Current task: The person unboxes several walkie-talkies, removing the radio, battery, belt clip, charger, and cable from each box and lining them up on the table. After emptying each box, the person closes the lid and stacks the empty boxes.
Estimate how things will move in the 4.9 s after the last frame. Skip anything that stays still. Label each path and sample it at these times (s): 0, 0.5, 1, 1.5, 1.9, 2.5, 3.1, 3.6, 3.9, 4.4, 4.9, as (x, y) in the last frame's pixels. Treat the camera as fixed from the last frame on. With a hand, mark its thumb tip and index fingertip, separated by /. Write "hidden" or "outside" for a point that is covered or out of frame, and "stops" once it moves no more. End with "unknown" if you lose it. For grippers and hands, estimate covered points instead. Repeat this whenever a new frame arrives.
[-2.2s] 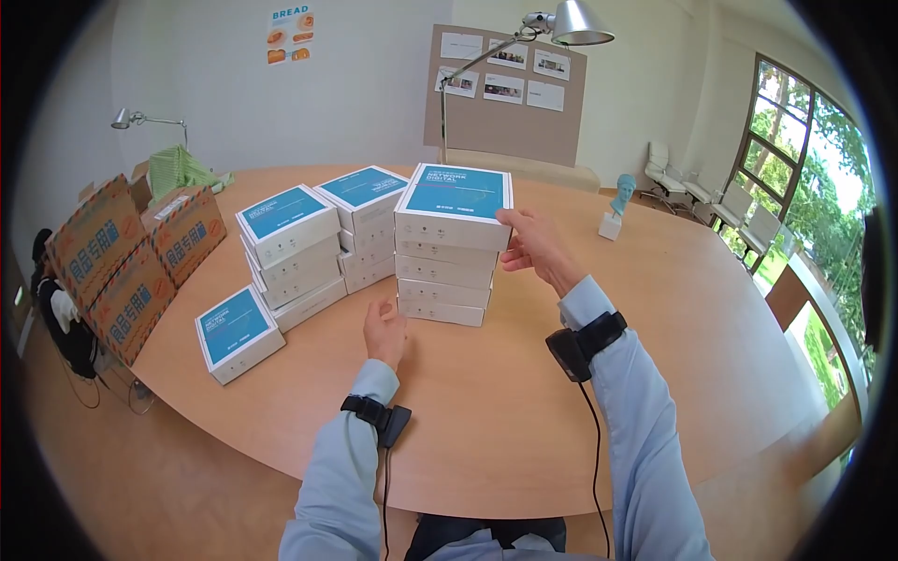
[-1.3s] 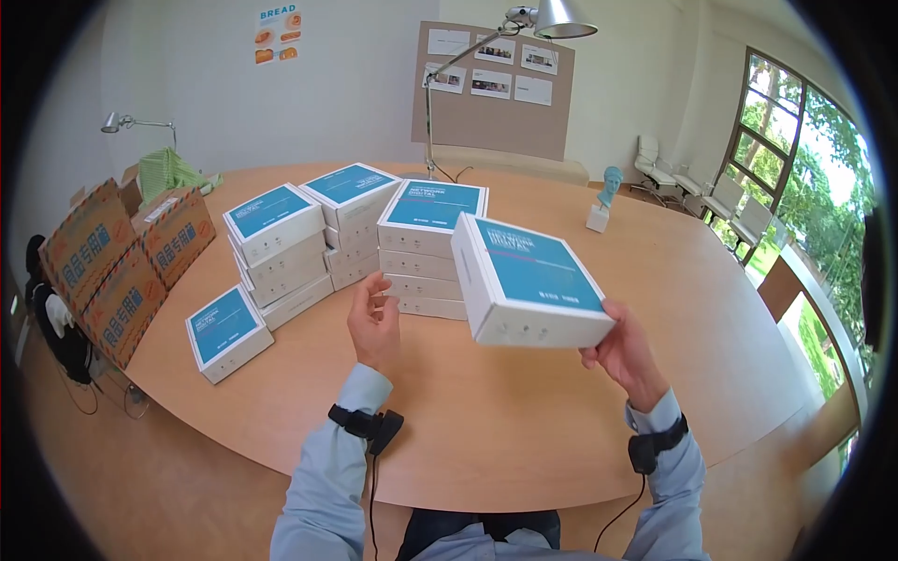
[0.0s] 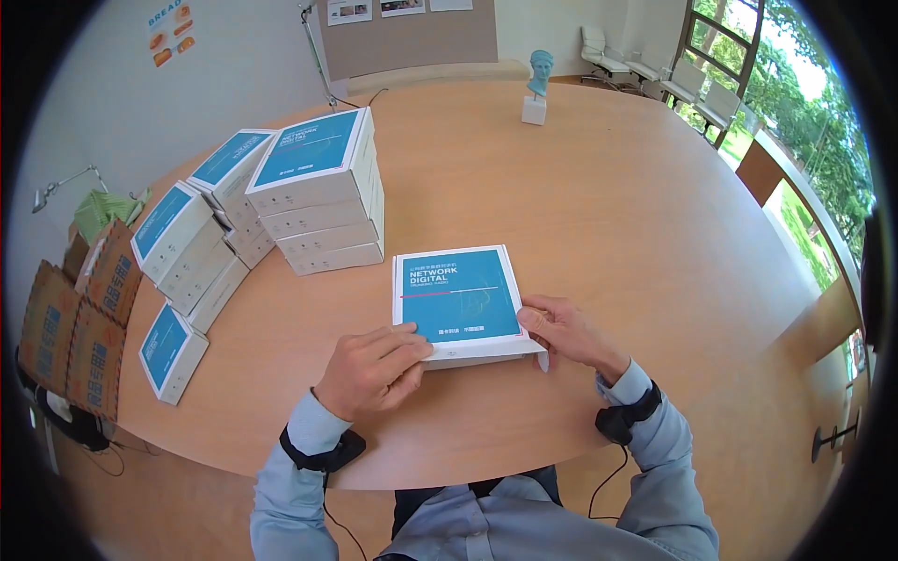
white and teal walkie-talkie box: (460, 304) (447, 320) (442, 293) (442, 293) (445, 299) stops
black walkie-talkie: hidden (475, 325) (475, 325) (475, 325) (476, 345) (477, 332) (449, 278) (450, 283) (440, 289) (448, 290) (495, 269)
white protective sleeve: hidden (473, 331) (473, 331) (473, 331) (472, 351) (470, 339) (435, 286) (428, 291) (414, 297) (391, 307) (249, 266)
left hand: (417, 362)/(425, 351) (361, 279)/(345, 238) (354, 269)/(347, 245) (400, 305)/(398, 278) (413, 316)/(414, 290) (419, 319)/(418, 291) (434, 323)/(428, 272) (393, 296)/(402, 291) (372, 293)/(381, 286) (355, 315)/(358, 299) (229, 303)/(226, 289)
right hand: (520, 314)/(511, 310) (516, 334)/(516, 333) (490, 279)/(494, 257) (470, 316)/(472, 289) (472, 339)/(467, 302) (473, 330)/(479, 292) (443, 284)/(459, 233) (478, 239)/(452, 250) (482, 240)/(454, 255) (472, 245)/(442, 261) (527, 235)/(502, 237)

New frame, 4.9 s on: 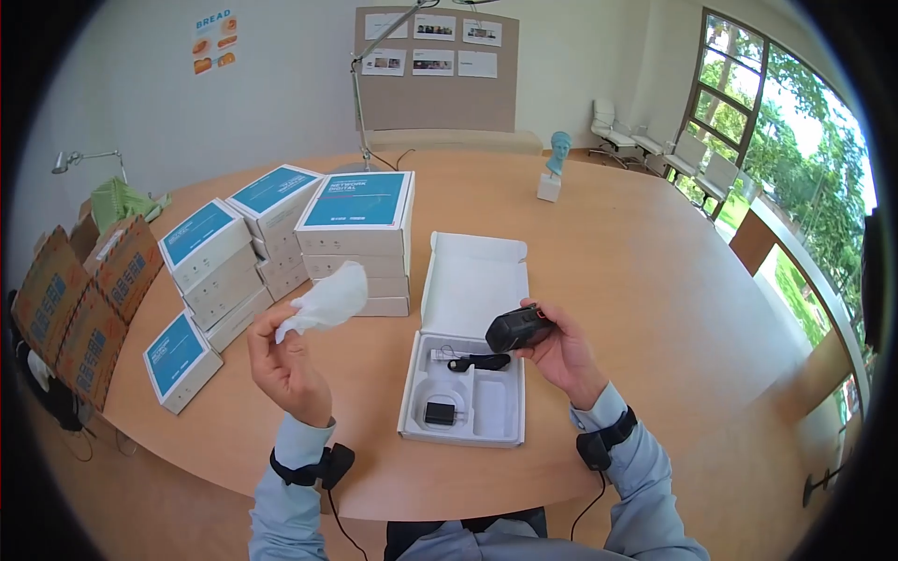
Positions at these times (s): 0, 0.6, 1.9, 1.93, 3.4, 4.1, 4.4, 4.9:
black walkie-talkie: (519, 330) (581, 318) (451, 355) (452, 356) (436, 355) (446, 334) stops
white protective sleeve: (327, 299) (299, 312) stops
left hand: (291, 327)/(290, 314) (328, 341)/(325, 324) (449, 376)/(433, 326) (448, 374)/(432, 324) (410, 333)/(421, 314) (438, 370)/(431, 320) stops
right hand: (549, 302)/(526, 303) (598, 290)/(582, 297) (473, 329)/(448, 344) (473, 328)/(449, 344) (459, 399)/(441, 318) (453, 374)/(465, 303) (447, 373)/(473, 298) (451, 356)/(472, 309)

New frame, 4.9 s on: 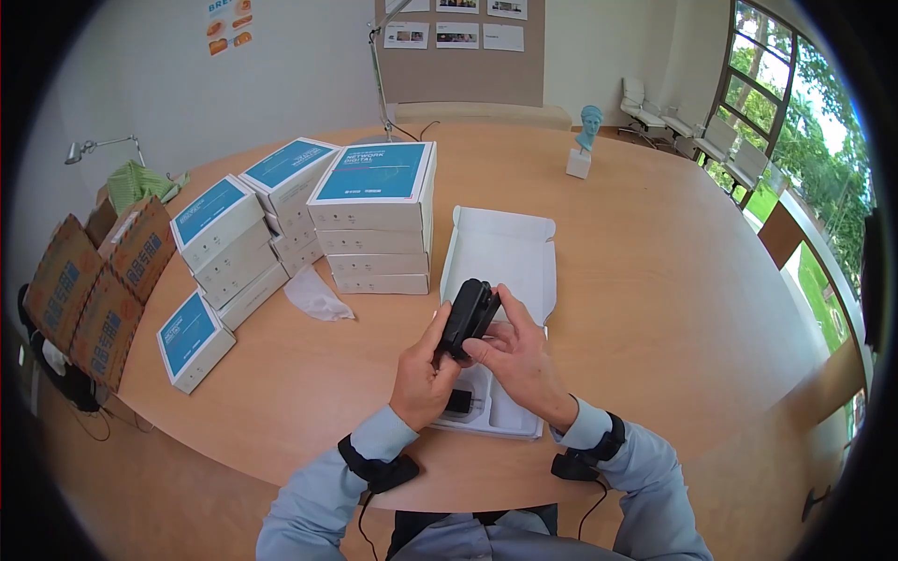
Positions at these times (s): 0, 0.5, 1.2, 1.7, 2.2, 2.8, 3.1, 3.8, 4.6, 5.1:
black walkie-talkie: (464, 320) (475, 326) (448, 307) (438, 317) (447, 331) (510, 331) (611, 263) (563, 283) (533, 259) (544, 264)
black battery with belt clip: hidden hidden (481, 334) (611, 291) (607, 303) (624, 308) (624, 308) (624, 308) (624, 308) (606, 296)
left hand: (449, 354)/(446, 300) (456, 363)/(457, 307) (436, 323)/(428, 296) (445, 337)/(433, 301) (462, 351)/(443, 313) (482, 361)/(461, 325) (432, 339)/(419, 309) stops
right hand: (469, 343)/(494, 291) (492, 314)/(493, 296) (492, 317)/(495, 284) (613, 295)/(604, 275) (607, 305)/(602, 285) (538, 356)/(539, 314) (629, 270)/(625, 249) (575, 275)/(567, 272) (534, 274)/(530, 244) (605, 311)/(604, 284)

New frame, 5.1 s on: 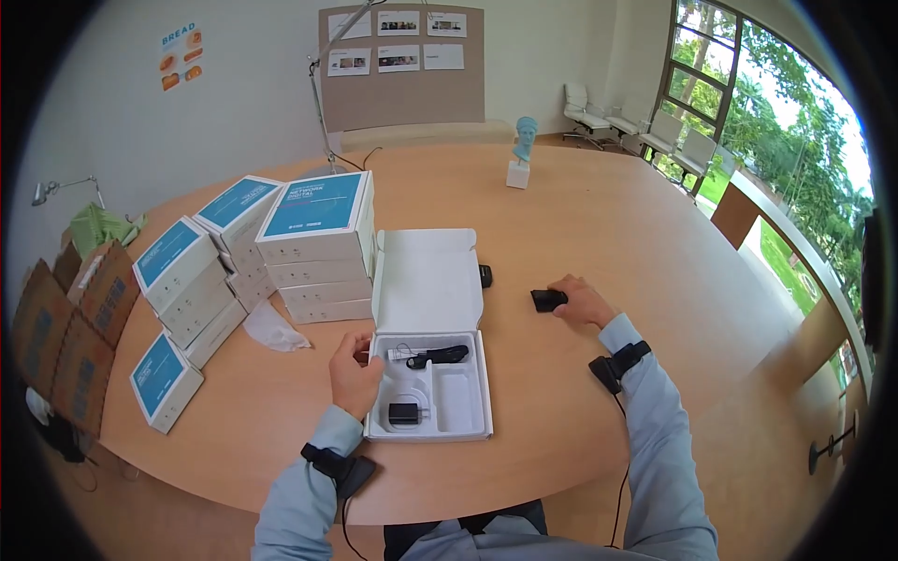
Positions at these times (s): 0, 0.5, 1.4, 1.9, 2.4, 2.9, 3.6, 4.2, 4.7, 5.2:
white and teal walkie-talkie box: (428, 346) (428, 346) (428, 346) (428, 346) (428, 346) (428, 346) (428, 346) (428, 346) (453, 366) (463, 388)
black battery with belt clip: (549, 299) (510, 275) stops
black coiled cable: (434, 356) (434, 356) (439, 376) (452, 345) (601, 270) (608, 277) (616, 277) stops
black charger plug: (404, 414) (404, 414) (404, 414) (404, 414) (404, 414) (404, 414) (422, 434) (558, 267) stops
left hand: (378, 358)/(372, 335) (392, 368)/(380, 335) (404, 376)/(392, 343) (403, 376)/(392, 343) (402, 376)/(391, 344) (402, 376)/(394, 342) (399, 370)/(399, 348) (406, 373)/(409, 359) (410, 370)/(413, 360) (411, 380)/(415, 384)
right hand: (553, 313)/(549, 287) (517, 271)/(517, 252) (465, 373)/(467, 365) (482, 353)/(482, 344) (615, 279)/(620, 277) (625, 283)/(625, 279) (441, 444)/(428, 426) (562, 270)/(552, 257) (563, 275)/(557, 258) (539, 316)/(535, 309)

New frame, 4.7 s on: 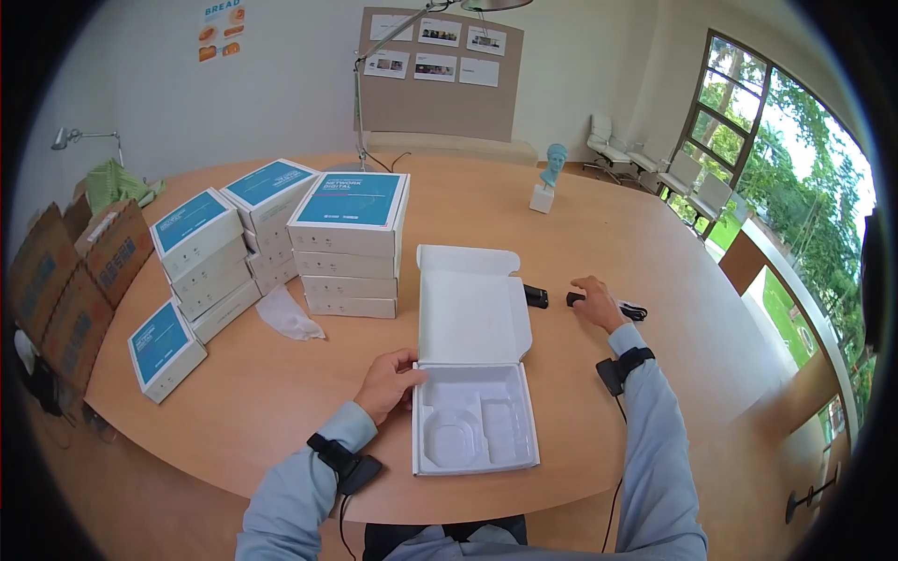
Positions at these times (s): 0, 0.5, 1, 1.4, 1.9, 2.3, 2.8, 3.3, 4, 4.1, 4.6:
white and teal walkie-talkie box: (473, 373) (486, 391) (249, 420) (224, 406) (219, 383) (213, 375) stops
white protective sleeve: (288, 314) (288, 314) (288, 314) (284, 311) (347, 327) (396, 354) (417, 387) (396, 364) (371, 329) (378, 316) (391, 297)
stack of four white and teal boxes: (351, 243) (351, 243) (351, 243) (351, 243) (351, 243) (351, 243) (351, 243) (351, 243) (373, 231) (384, 226) (406, 218)
left hand: (426, 374)/(430, 364) (431, 382)/(433, 386) (206, 443)/(211, 438) (188, 432)/(191, 433) (185, 408)/(188, 411) (159, 414)/(154, 403) (395, 381)/(388, 361) (316, 297)/(303, 276) (333, 280)/(339, 269) (342, 277)/(349, 268) (342, 269)/(340, 259)
right hand: (578, 301)/(574, 284) (553, 337)/(549, 329) (447, 359)/(439, 347) (317, 341)/(310, 328) (379, 334)/(376, 327) (441, 348)/(431, 345) (442, 357)/(433, 368) (424, 323)/(422, 309) (401, 299)/(400, 287) (410, 294)/(410, 283) (425, 283)/(432, 269)

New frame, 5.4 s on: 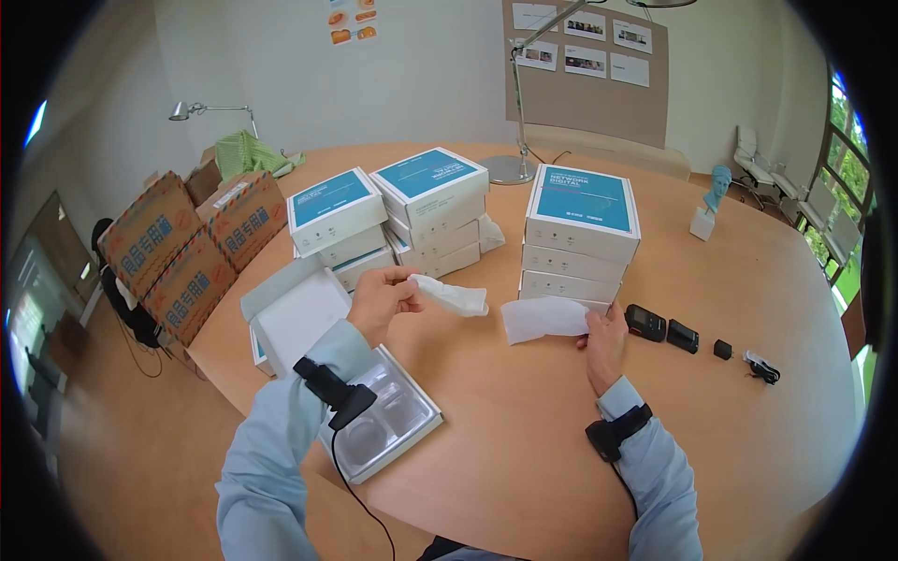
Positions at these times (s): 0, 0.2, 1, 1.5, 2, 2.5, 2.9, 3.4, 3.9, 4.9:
white protective sleeve: (544, 318) (550, 320) (501, 352) (511, 352) (499, 345) (501, 345) (498, 348) (493, 353) (492, 352) (479, 354)
white protective sleeve: (452, 296) (392, 327) (415, 360) (529, 342) (533, 324) (531, 328) (532, 333) (521, 343) (514, 347) (513, 348)
white protective sleeve: (491, 233) (491, 233) (491, 233) (491, 233) (492, 229) (504, 276) (483, 273) (403, 309) (349, 410) (390, 402)
left hand: (415, 280)/(417, 278) (362, 303)/(363, 313) (380, 338)/(384, 327) (515, 323)/(513, 317) (503, 270)/(496, 256) (484, 295)/(484, 293) (454, 273)/(459, 268) (360, 316)/(372, 307) (339, 434)/(345, 426) (412, 394)/(398, 358)
right hand: (589, 314)/(602, 294) (595, 317)/(607, 305) (547, 336)/(539, 328) (530, 344)/(526, 345) (533, 343)/(533, 345) (534, 343)/(534, 346) (538, 345)/(542, 350) (542, 344)/(530, 339) (543, 344)/(530, 338) (535, 343)/(523, 335)

